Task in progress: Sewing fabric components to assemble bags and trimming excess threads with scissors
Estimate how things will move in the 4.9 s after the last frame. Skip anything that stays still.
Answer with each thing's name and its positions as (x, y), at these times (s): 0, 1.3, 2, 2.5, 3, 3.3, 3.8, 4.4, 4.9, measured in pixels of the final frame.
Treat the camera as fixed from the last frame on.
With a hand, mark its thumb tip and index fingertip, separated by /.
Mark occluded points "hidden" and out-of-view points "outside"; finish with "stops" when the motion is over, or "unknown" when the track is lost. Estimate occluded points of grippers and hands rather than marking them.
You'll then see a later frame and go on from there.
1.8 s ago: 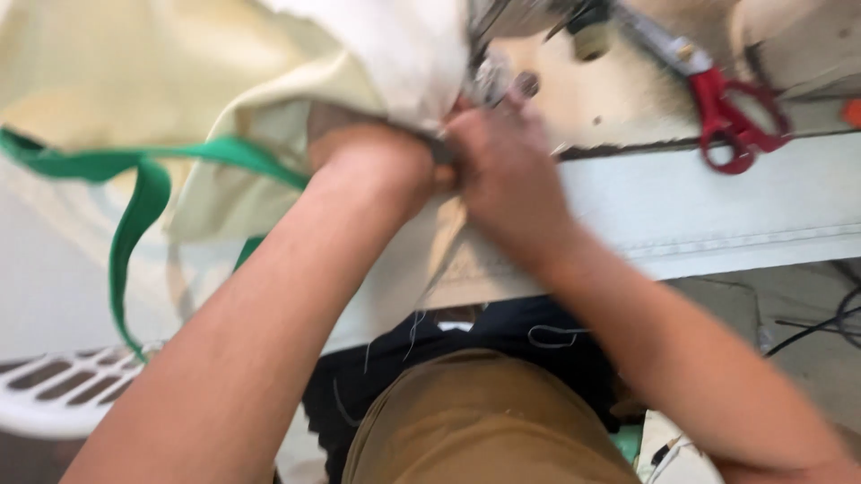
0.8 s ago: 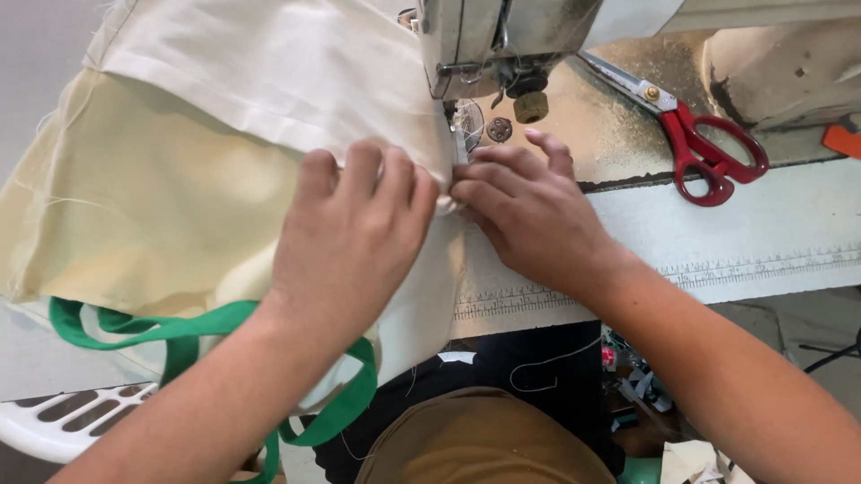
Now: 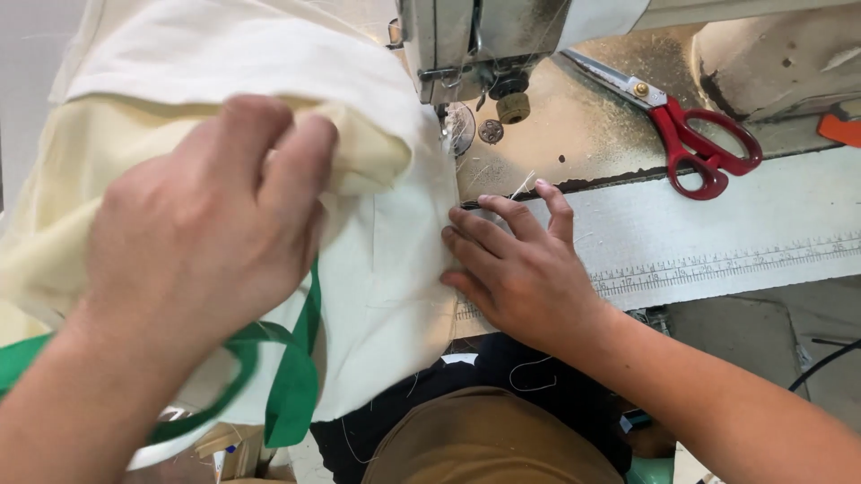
cream and white fabric bag with green handles: (256, 188) (205, 219) (343, 220) (229, 244) (234, 230) (230, 229) (245, 235) (255, 245) (247, 245)
left hand: (305, 173)/(286, 124) (272, 396)/(258, 419) (317, 397)/(307, 340) (456, 306)/(432, 211) (451, 180)/(433, 148) (460, 240)/(427, 148) (457, 248)/(431, 208) (454, 312)/(451, 245) (428, 211)/(450, 162)
right hand: (443, 271)/(449, 239) (441, 275)/(445, 234) (469, 156)/(439, 139) (505, 136)/(486, 153) (493, 127)/(494, 160) (481, 128)/(493, 166) (440, 139)/(452, 164) (459, 246)/(440, 241) (457, 269)/(438, 242)

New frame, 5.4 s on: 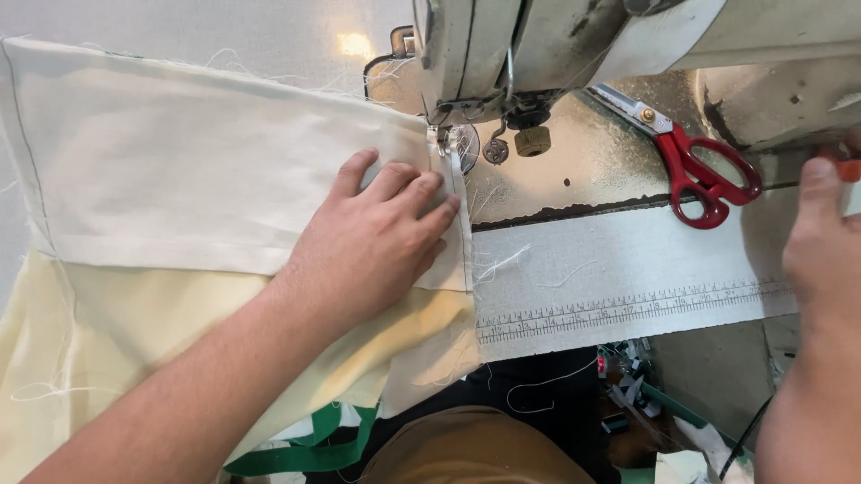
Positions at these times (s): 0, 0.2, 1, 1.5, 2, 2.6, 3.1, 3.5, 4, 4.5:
cream and white fabric bag with green handles: (242, 262) (242, 260) (249, 278) (236, 244) (230, 289) (252, 310) (278, 420) (279, 358) (261, 307) (249, 246)
left hand: (442, 247)/(453, 201) (441, 247)/(452, 197) (296, 405)/(303, 365) (274, 230)/(258, 222) (298, 343)/(308, 356) outside outside/(332, 468) outside (459, 265)/(463, 227) (448, 244)/(459, 209)
right hand: (818, 162)/(816, 233) (797, 170)/(810, 228) (458, 318)/(450, 227) (523, 352)/(550, 256) (437, 387)/(430, 338) (458, 408)/(448, 412) (455, 420)/(457, 399) (506, 259)/(463, 270) (490, 289)/(487, 284) (467, 326)/(475, 303)

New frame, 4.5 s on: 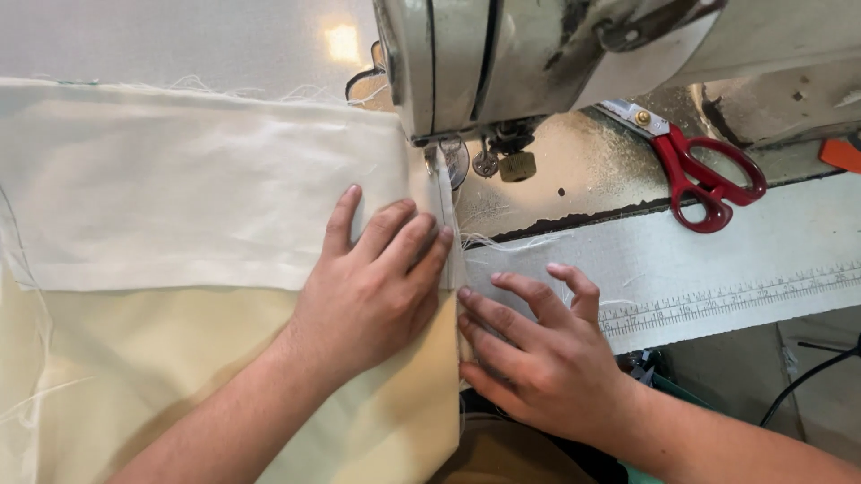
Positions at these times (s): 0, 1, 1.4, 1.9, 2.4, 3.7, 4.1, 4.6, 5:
cream and white fabric bag with green handles: (229, 289) (236, 313) (243, 302) (240, 294) (230, 233) (227, 266) (229, 272) (222, 262) (217, 266)
left hand: (435, 269)/(444, 233) (425, 441)/(431, 437) (461, 429)/(457, 380) (452, 305)/(449, 250) (438, 249)/(448, 198) (432, 418)/(457, 389) (421, 420)/(424, 415) (430, 427)/(427, 425) (445, 413)/(428, 370)
right hand: (459, 354)/(467, 329) (487, 384)/(481, 369) (484, 393)/(473, 359) (482, 390)/(475, 363) (461, 324)/(458, 299) (524, 362)/(492, 352) (584, 388)/(604, 313) (514, 334)/(507, 319) (478, 427)/(461, 409)

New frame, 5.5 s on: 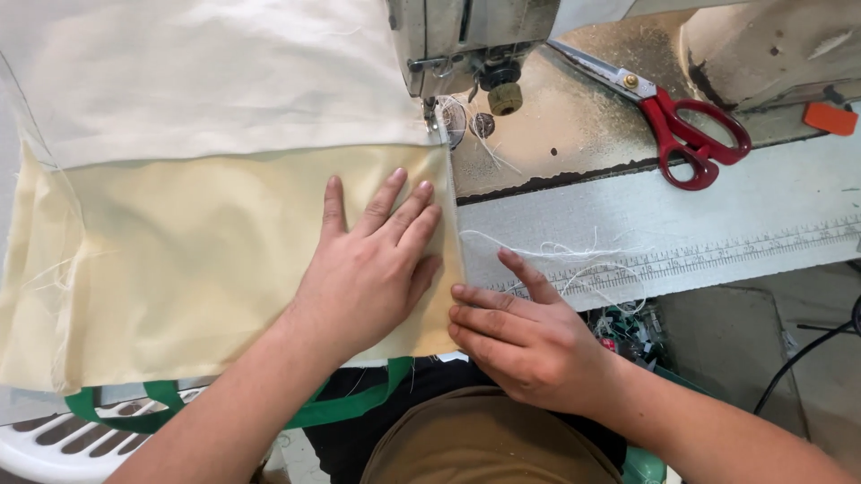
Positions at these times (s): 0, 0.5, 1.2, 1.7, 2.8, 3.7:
cream and white fabric bag with green handles: (235, 175) (243, 149) (232, 128) (274, 134) (229, 97) (229, 86)
left hand: (440, 257)/(432, 211) (445, 259)/(431, 189) (430, 265)/(425, 269) (420, 278)/(431, 271) (412, 237)/(434, 224) (414, 211)/(427, 214)
right hand: (458, 344)/(450, 335) (457, 310)/(448, 305) (456, 261)/(446, 251) (454, 309)/(456, 280) (450, 257)/(443, 229) (457, 234)/(444, 211)

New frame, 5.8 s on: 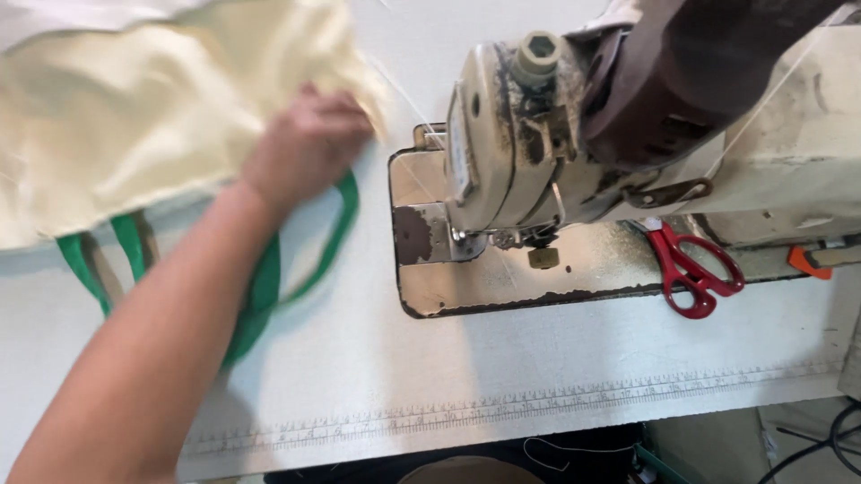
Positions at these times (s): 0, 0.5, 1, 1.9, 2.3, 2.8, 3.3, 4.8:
cream and white fabric bag with green handles: (161, 87) (79, 309) (82, 348) (94, 402) outside (147, 480) (169, 465) (120, 296)
red-handled scissors: (662, 239) (662, 239) (605, 305) (457, 476) (373, 481) (413, 479) (430, 477) hidden
left hand: (370, 138)/(375, 142) (368, 364)/(367, 360) (358, 366)/(356, 369) (358, 297)/(316, 209) (394, 427)/(329, 315) (397, 458)/(331, 342) (403, 457)/(341, 353) outside/(253, 410)

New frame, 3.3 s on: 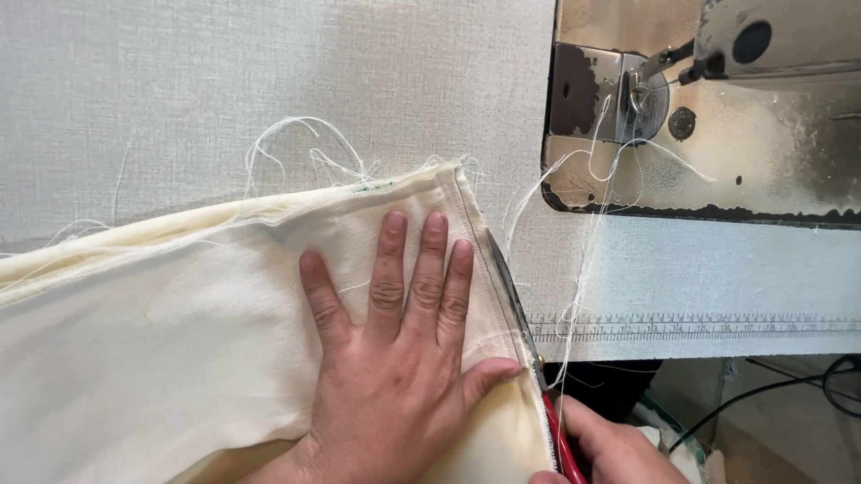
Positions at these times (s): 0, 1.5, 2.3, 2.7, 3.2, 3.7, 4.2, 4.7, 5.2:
cream and white fabric bag with green handles: (262, 363) (178, 67) hidden (250, 73) (147, 99) (178, 102) (68, 156) outside outside
red-handled scissors: (545, 393) hidden outside outside outside outside hidden hidden hidden
left hand: (532, 372)/(471, 239) (383, 404)/(363, 298) unknown
right hand: (523, 473)/(524, 415) (727, 128)/(736, 113) (454, 462)/(408, 336) (437, 304)/(464, 197) (759, 220)/(802, 170) (746, 254)/(754, 197) (280, 372)/(246, 390) unknown

